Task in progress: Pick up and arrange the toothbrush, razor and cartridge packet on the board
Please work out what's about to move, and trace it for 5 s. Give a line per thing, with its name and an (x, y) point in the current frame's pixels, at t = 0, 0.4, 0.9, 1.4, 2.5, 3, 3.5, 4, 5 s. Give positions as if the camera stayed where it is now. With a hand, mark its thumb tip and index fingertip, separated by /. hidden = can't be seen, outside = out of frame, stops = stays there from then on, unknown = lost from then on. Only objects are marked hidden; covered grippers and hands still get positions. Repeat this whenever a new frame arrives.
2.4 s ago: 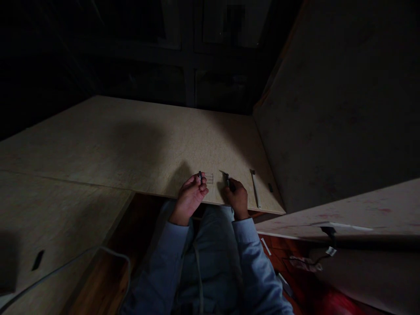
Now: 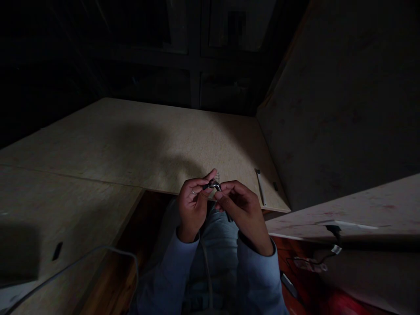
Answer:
black and silver razor: (222, 199) (223, 202) (224, 195) (222, 189) (220, 188) (220, 189) (221, 188) (249, 181) (249, 177)
small razor blade head: (209, 185) (212, 183) (214, 179) (216, 180) (214, 179) (216, 182) (215, 180) (245, 170) (246, 171)
left hand: (213, 185)/(204, 185) (212, 188)/(206, 188) (217, 182)/(214, 176) (210, 178)/(213, 174) (210, 184)/(212, 172) (212, 188)/(215, 175) (211, 185)/(210, 173) (216, 180)/(214, 179) (214, 183)/(211, 177)
right hand: (217, 193)/(216, 192) (216, 198)/(216, 196) (218, 188)/(216, 187) (218, 186)/(217, 185) (218, 191)/(216, 184) (219, 191)/(213, 184) (221, 189)/(214, 182) (248, 181)/(246, 175) (247, 179)/(246, 180)

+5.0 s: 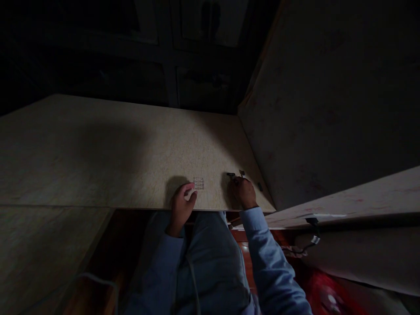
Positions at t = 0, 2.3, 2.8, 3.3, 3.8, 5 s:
left hand: (198, 192)/(195, 186) (198, 191)/(202, 190) stops

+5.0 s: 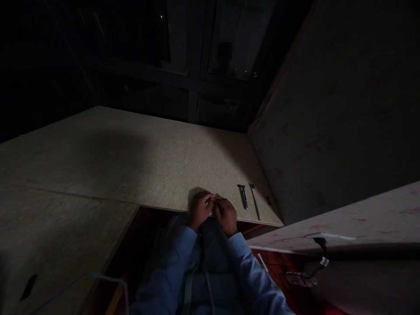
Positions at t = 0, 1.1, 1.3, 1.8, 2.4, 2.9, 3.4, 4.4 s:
right hand: (216, 204)/(212, 203) (216, 205)/(212, 203) (216, 205)/(212, 203) (216, 205)/(212, 203) (216, 206)/(212, 203) (216, 206)/(212, 203) (217, 207)/(212, 203) (270, 205)/(263, 198)

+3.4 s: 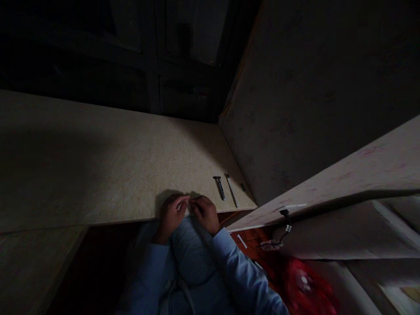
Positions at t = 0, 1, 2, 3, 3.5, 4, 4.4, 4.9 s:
clear cartridge packet: hidden hidden hidden hidden hidden hidden (214, 179) (155, 186)
dark spare razor cartridge: (243, 186) hidden hidden hidden hidden hidden (214, 179) (156, 186)
right hand: (194, 205)/(188, 203) (244, 191)/(238, 186) (236, 174)/(236, 176) (236, 177)/(234, 176) (237, 178)/(233, 176) unknown

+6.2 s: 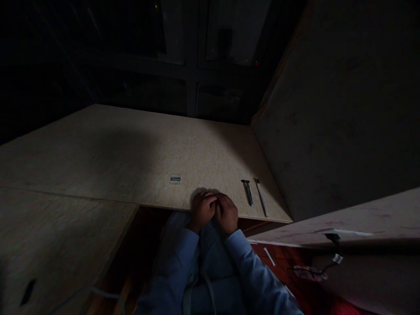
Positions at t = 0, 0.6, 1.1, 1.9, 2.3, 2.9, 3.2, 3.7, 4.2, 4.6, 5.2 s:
left hand: (213, 201)/(219, 202) (209, 205)/(215, 208) (209, 205)/(214, 208) (209, 203)/(215, 207) (209, 205)/(214, 210) (211, 205)/(215, 209) (211, 205)/(215, 209) (211, 205)/(215, 210) (211, 206)/(214, 211) (211, 205)/(215, 210) (213, 203)/(218, 208)
right hand: (219, 203)/(213, 195) (214, 205)/(212, 200) (215, 203)/(213, 201) (213, 202)/(214, 201) (213, 204)/(214, 200) (214, 203)/(215, 201) (214, 203)/(215, 200) (214, 204)/(215, 201) (213, 206)/(215, 201) (214, 205)/(215, 200) (229, 203)/(225, 200)

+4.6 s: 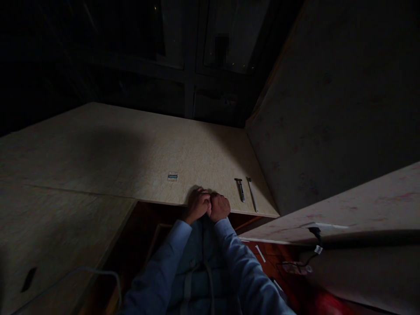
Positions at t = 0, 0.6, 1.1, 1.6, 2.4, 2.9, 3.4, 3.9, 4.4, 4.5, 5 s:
gray toothbrush: (252, 194) (252, 194) (252, 194) (247, 189) (213, 185) (206, 188) stops
black and silver razor: (240, 190) (240, 190) (240, 190) (240, 190) (208, 184) (199, 185) stops
clear cartridge packet: (173, 177) (173, 177) (173, 177) (173, 177) (173, 177) (173, 178) (179, 179) (189, 181) (189, 178) stops
small razor blade head: (238, 179) (238, 179) (238, 179) (238, 179) (209, 176) (202, 175) stops
dark spare razor cartridge: (173, 177) (173, 177) (173, 177) (173, 177) (173, 177) (173, 178) (179, 179) (189, 181) (189, 178) stops
left hand: (205, 201)/(209, 206) (207, 200)/(212, 204) (207, 200)/(212, 204) (207, 199)/(212, 203) (208, 192)/(208, 184) (187, 187)/(185, 178) (177, 183)/(177, 172) (193, 184)/(193, 175) (200, 192)/(200, 188) (200, 192)/(200, 188) (193, 182)/(191, 187)
right hand: (208, 201)/(209, 197) (222, 199)/(218, 197) (252, 191)/(253, 193) (248, 192)/(251, 194) (212, 186)/(215, 188) (205, 186)/(208, 190) (208, 188)/(212, 192) (210, 187)/(213, 192) (212, 186)/(212, 192) stops

